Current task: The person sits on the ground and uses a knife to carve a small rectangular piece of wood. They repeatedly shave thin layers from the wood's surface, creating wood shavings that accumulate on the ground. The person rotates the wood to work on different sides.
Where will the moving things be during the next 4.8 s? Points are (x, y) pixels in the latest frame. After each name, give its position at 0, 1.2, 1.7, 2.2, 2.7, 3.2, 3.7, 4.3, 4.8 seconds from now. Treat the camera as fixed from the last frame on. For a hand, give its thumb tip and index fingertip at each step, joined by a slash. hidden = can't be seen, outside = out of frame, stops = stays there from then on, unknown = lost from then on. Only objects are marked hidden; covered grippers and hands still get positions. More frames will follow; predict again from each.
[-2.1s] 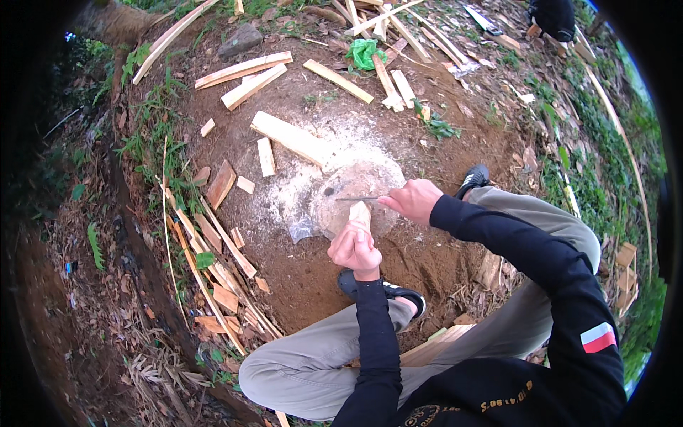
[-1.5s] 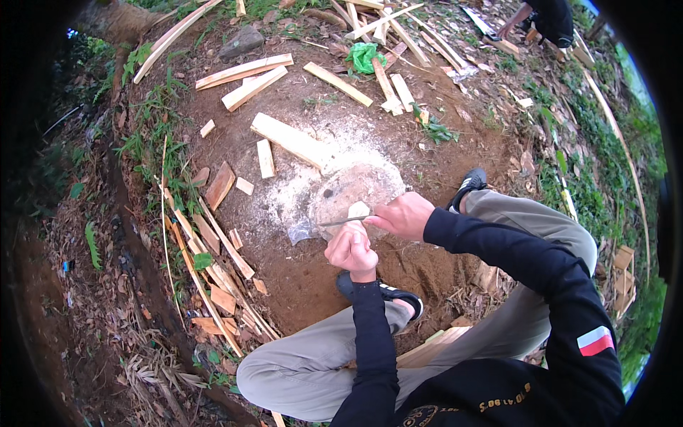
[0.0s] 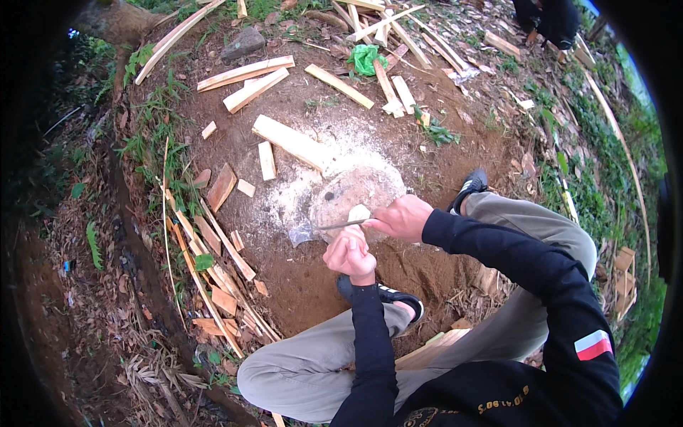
small pale wood block: (357, 218) (360, 217) (347, 218) (332, 226) (350, 224) stops
knife with dark blade and wooden handle: (355, 223) (361, 211) (362, 195) (354, 201) (352, 217) (350, 221) (357, 217) (350, 221) (345, 226)
left hand: (355, 236)/(361, 250) (359, 231)/(365, 245) (334, 200)/(338, 226) (308, 216)/(327, 227) (320, 216)/(342, 230) (314, 226)/(337, 234) (308, 224)/(331, 233) (324, 228)/(346, 236) (316, 232)/(340, 240)
right hand: (371, 223)/(389, 219) (377, 214)/(393, 216) (354, 216)/(364, 227) (340, 217)/(345, 228) (368, 229)/(382, 240) (364, 232)/(378, 241) (372, 232)/(384, 242) (365, 232)/(382, 243) (357, 237)/(376, 245)

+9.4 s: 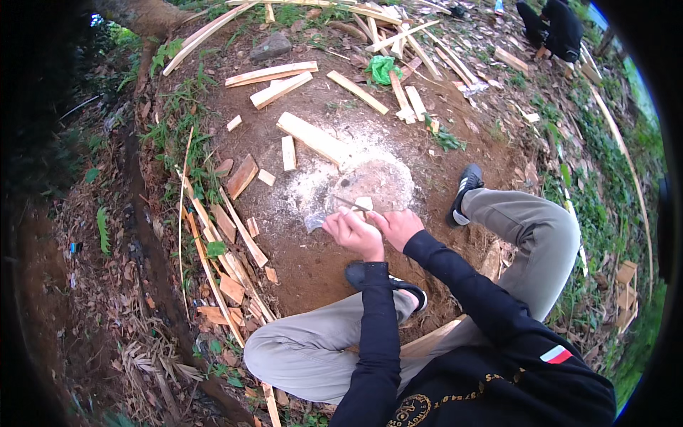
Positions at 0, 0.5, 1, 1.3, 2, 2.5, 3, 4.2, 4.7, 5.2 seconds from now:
knife with dark blade and wooden handle: (359, 207) (357, 212) (386, 181) (363, 203) (379, 192) (361, 204) (373, 202) (363, 204) (369, 207) (367, 200)
left hand: (342, 211)/(354, 219) (333, 211)/(348, 219) (326, 213)/(342, 219) (340, 207)/(355, 216) (331, 216)/(352, 218) (325, 217)/(346, 219) (345, 206)/(363, 214) (337, 213)/(357, 220) (333, 215)/(353, 219) (341, 212)/(360, 220)
right hand: (371, 218)/(387, 230) (370, 221)/(385, 232) (391, 191)/(404, 205) (379, 210)/(392, 224) (386, 207)/(396, 212) (374, 213)/(390, 222) (383, 207)/(399, 218) (373, 211)/(386, 221) (383, 215)/(395, 227) (377, 208)/(391, 222)

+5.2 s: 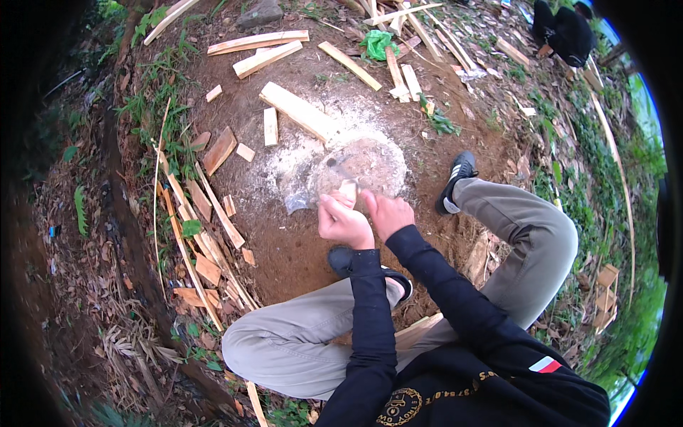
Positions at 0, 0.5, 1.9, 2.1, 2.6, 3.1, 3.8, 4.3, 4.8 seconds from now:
small pale wood block: (346, 195) (344, 194) (343, 197) (346, 196) (344, 196) (344, 195) (346, 194) (347, 196) (360, 194)
knife with dark blade and wooden handle: (353, 181) (361, 187) (365, 190) (360, 190) (360, 190) (370, 180) (345, 206) (385, 179) (391, 173)
left hand: (326, 195)/(347, 205) (313, 195)/(335, 201) (309, 197)/(330, 206) (318, 198)/(341, 207) (314, 200)/(337, 209) (313, 200)/(335, 206) (313, 203)/(326, 205) (294, 195)/(316, 199) (293, 178)/(329, 171)
right hand: (365, 191)/(379, 207) (375, 197)/(387, 213) (376, 200)/(389, 214) (370, 202)/(384, 216) (373, 202)/(383, 216) (375, 188)/(387, 207) (359, 220)/(372, 224) (378, 192)/(391, 203) (376, 202)/(391, 204)

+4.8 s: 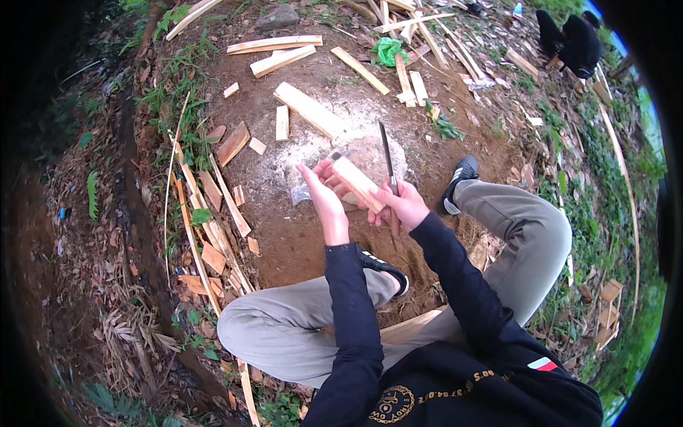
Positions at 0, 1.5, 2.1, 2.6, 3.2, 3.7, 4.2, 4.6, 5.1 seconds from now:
small pale wood block: (360, 185) (361, 175) (344, 178) (357, 190) (357, 188) (361, 191) (361, 192) stops
knife with dark blade and wooden handle: (390, 167) (438, 131) (407, 145) (369, 201) (362, 199) (355, 200) (362, 191) (351, 207) (369, 183)
left hand: (299, 166)/(333, 163) (344, 190)/(343, 174) (316, 181)/(337, 163) (343, 190)/(360, 202) (340, 198)/(353, 197) (341, 202)/(354, 198) stops
right hand: (374, 192)/(389, 196) (409, 159)/(426, 169) (384, 192)/(401, 192) (384, 204)/(406, 206) (376, 206)/(392, 211) (370, 206)/(391, 214) (376, 202)/(391, 202) (366, 214)/(384, 217) (382, 199)/(382, 195)

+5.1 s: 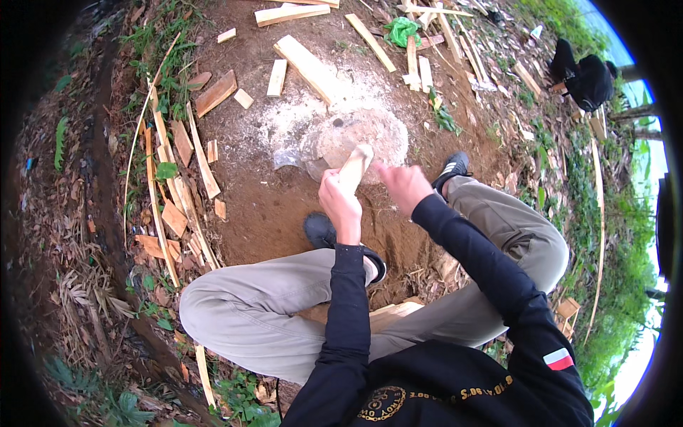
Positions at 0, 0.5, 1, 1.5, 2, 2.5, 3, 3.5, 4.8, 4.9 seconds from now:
small pale wood block: (353, 169) (347, 168) (348, 168) (353, 165) (363, 145) (377, 162) (384, 179) (404, 200) (403, 211) (401, 210)
knife with dark blade and wooden handle: (368, 158) (371, 160) (377, 155) (366, 166) (392, 139) (415, 124) (477, 114) (495, 114) (509, 119) (508, 117)
left hand: (330, 175)/(343, 174) (323, 174)/(340, 173) (327, 173)/(342, 173) (334, 172)/(343, 173) (354, 158)/(349, 143) (352, 153)/(346, 136) (356, 190)/(349, 167) (379, 222)/(385, 190) (407, 241)/(364, 185) (411, 226)/(371, 173)
right hand: (380, 178)/(379, 174) (392, 178)/(386, 170) (391, 175)/(391, 166) (377, 186)/(386, 188) (394, 146)/(400, 179) (398, 171)/(427, 171) (431, 164)/(467, 167) (450, 178)/(482, 170) (454, 194)/(488, 184) (455, 191)/(485, 180)

